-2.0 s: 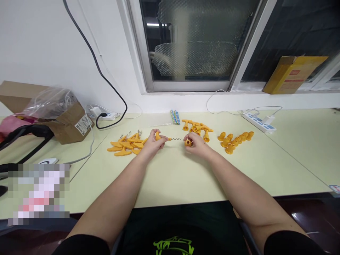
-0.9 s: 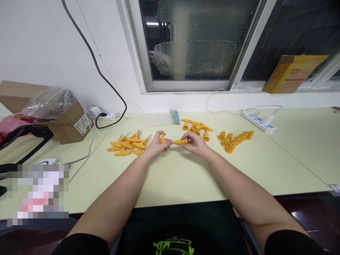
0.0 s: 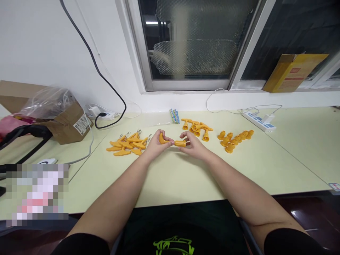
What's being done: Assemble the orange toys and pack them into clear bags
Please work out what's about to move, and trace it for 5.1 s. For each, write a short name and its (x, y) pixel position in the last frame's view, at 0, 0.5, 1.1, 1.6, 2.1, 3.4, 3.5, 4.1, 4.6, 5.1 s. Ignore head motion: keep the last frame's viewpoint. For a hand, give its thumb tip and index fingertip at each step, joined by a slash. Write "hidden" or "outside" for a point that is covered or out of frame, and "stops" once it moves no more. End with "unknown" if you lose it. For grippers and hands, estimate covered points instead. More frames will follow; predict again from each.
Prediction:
orange T-handle corkscrew: (163, 140) (164, 141) (173, 148) (190, 141) (199, 137) stops
orange flared plastic sleeve: (180, 143) (181, 143) (184, 142) (190, 150) (193, 146) stops
orange T-handle corkscrew: hidden hidden hidden hidden (138, 143) (164, 145) (165, 145) (165, 144) (166, 141) (163, 139)
orange flared plastic sleeve: hidden hidden hidden hidden hidden (194, 136) (192, 136) (187, 139) (182, 141) (181, 142)
left hand: (175, 142)/(164, 138) (176, 144)/(165, 138) (171, 138)/(167, 135) (150, 143)/(149, 138) (145, 142)/(149, 140) (171, 145)/(169, 140) (172, 146)/(170, 141) (173, 144)/(170, 137) (176, 144)/(170, 137) (175, 140)/(165, 136)
right hand: (178, 146)/(181, 140) (179, 146)/(181, 142) (187, 140)/(188, 138) (185, 150)/(190, 148) (205, 132)/(207, 133) (194, 138)/(191, 132) (191, 140)/(189, 133) (187, 142)/(186, 138) (180, 145)/(181, 142) (179, 148)/(180, 141)

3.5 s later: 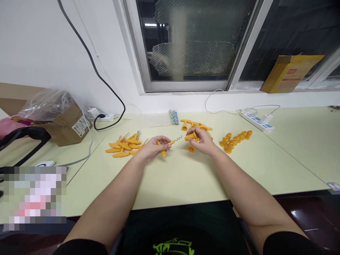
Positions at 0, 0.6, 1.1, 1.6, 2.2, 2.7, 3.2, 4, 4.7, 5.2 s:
orange T-handle corkscrew: (164, 146) (165, 145) (165, 142) (163, 140) (167, 142) (179, 139) (190, 137) (189, 136) (189, 136) hidden
orange flared plastic sleeve: (191, 137) (186, 139) (181, 142) (180, 143) (183, 140) (184, 146) stops
orange T-handle corkscrew: hidden (136, 153) (136, 153) (136, 153) (136, 153) (143, 149) (150, 145) (162, 146) (160, 139) (161, 139)
orange flared plastic sleeve: hidden hidden hidden hidden hidden hidden hidden (225, 143) (217, 140) (189, 143)
left hand: (171, 147)/(170, 142) (172, 145)/(169, 137) (176, 145)/(169, 138) (175, 141)/(165, 137) (170, 140)/(165, 134) (146, 150)/(146, 144) (154, 157)/(157, 148) (162, 149)/(165, 146) (158, 134)/(161, 136) (169, 139)/(162, 138)
right hand: (190, 140)/(188, 134) (187, 143)/(185, 138) (179, 146)/(180, 143) (178, 149)/(180, 142) (183, 134)/(184, 139) (180, 150)/(184, 146) (185, 143)/(189, 140) (223, 139)/(225, 135) (218, 139)/(220, 135) (189, 148)/(187, 140)

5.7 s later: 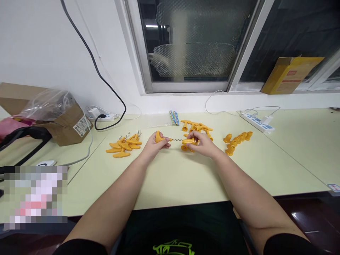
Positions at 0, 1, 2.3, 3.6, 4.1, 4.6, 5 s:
orange T-handle corkscrew: (161, 138) (165, 141) (160, 138) (180, 150) (204, 141) stops
orange flared plastic sleeve: (188, 142) (183, 143) (178, 141) (190, 163) (202, 152) stops
left hand: (170, 139)/(162, 138) (177, 145)/(167, 141) (172, 140)/(162, 139) (180, 150)/(177, 143) (142, 145)/(143, 138) (139, 148)/(140, 140) (138, 146)/(139, 141)
right hand: (188, 145)/(188, 140) (180, 145)/(183, 143) (179, 145)/(181, 140) (186, 158)/(184, 153) (201, 148)/(201, 145) (221, 135)/(221, 132) (229, 138)/(229, 135)

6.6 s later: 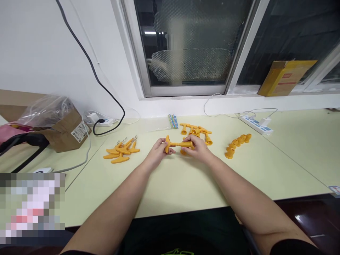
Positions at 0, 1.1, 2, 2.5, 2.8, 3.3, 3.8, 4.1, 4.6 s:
orange T-handle corkscrew: (169, 144) (162, 146) (167, 152) (175, 141) (177, 139) stops
orange flared plastic sleeve: (186, 145) (180, 147) (181, 149) (175, 149) (176, 147) stops
orange T-handle corkscrew: hidden hidden hidden hidden hidden (132, 145) (135, 138) (145, 135) (158, 143)
orange flared plastic sleeve: hidden hidden hidden hidden hidden hidden hidden (237, 139) (223, 137)
left hand: (170, 141)/(169, 141) (175, 148)/(164, 146) (172, 143)/(165, 141) (167, 149)/(166, 146) (174, 156)/(177, 148) (140, 147)/(138, 142) (136, 141)/(139, 136) (148, 138)/(148, 132) (160, 142)/(160, 134)
right hand: (182, 148)/(184, 143) (180, 148)/(181, 147) (183, 144)/(184, 146) (178, 152)/(176, 151) (177, 151)/(177, 152) (217, 135)/(221, 133) (234, 140)/(234, 135) (234, 142)/(233, 138) (221, 140)/(222, 136)

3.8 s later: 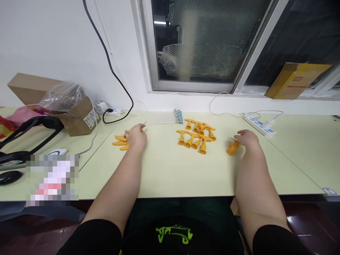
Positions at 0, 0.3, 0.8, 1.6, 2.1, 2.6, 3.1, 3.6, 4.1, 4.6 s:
orange T-handle corkscrew: (141, 129) (151, 126) (163, 135) (168, 139) (170, 143) (171, 140) (169, 140) (168, 138) (182, 127) (179, 133)
orange flared plastic sleeve: hidden (239, 138) (226, 134) (196, 135) (188, 141) (188, 140) (186, 142) (183, 142) (181, 137) (177, 143)
left hand: (143, 132)/(146, 127) (155, 129)/(155, 123) (166, 134)/(166, 126) (178, 138)/(172, 132) (181, 141)/(175, 136) (182, 142)/(173, 135) (181, 145)/(172, 134) (178, 137)/(171, 133) (182, 141)/(178, 137) (176, 139)/(175, 138)
right hand: (236, 138)/(236, 134) (236, 140)/(235, 136) (223, 137)/(224, 134) (194, 139)/(193, 134) (185, 146)/(184, 141) (186, 144)/(186, 137) (186, 137)/(187, 143) (184, 147)/(185, 140) (179, 145)/(181, 143) (211, 136)/(213, 134)

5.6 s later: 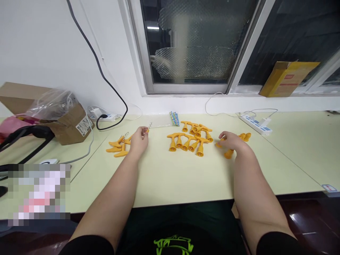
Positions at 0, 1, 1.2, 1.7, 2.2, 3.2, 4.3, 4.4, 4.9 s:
orange T-handle corkscrew: (145, 132) (164, 145) (163, 142) (166, 147) (169, 147) (166, 144) (166, 140) stops
orange flared plastic sleeve: (219, 144) (191, 141) (191, 139) (184, 145) (186, 149) (183, 147) (164, 149) stops
orange flared plastic sleeve: hidden (229, 152) (229, 152) (229, 152) (229, 152) (229, 152) (223, 151) (222, 149) (223, 146)
left hand: (149, 134)/(148, 129) (175, 146)/(169, 138) (174, 143)/(167, 136) (178, 145)/(172, 138) (181, 153)/(176, 141) (179, 148)/(168, 137) (165, 143)/(163, 136) (157, 140)/(159, 134) (137, 143)/(138, 139)
right hand: (219, 144)/(219, 139) (189, 145)/(187, 139) (191, 143)/(189, 137) (183, 148)/(181, 144) (182, 142)/(184, 152) (183, 141)/(181, 148) (219, 148)/(222, 143) (219, 147)/(222, 142) (220, 144)/(224, 140)

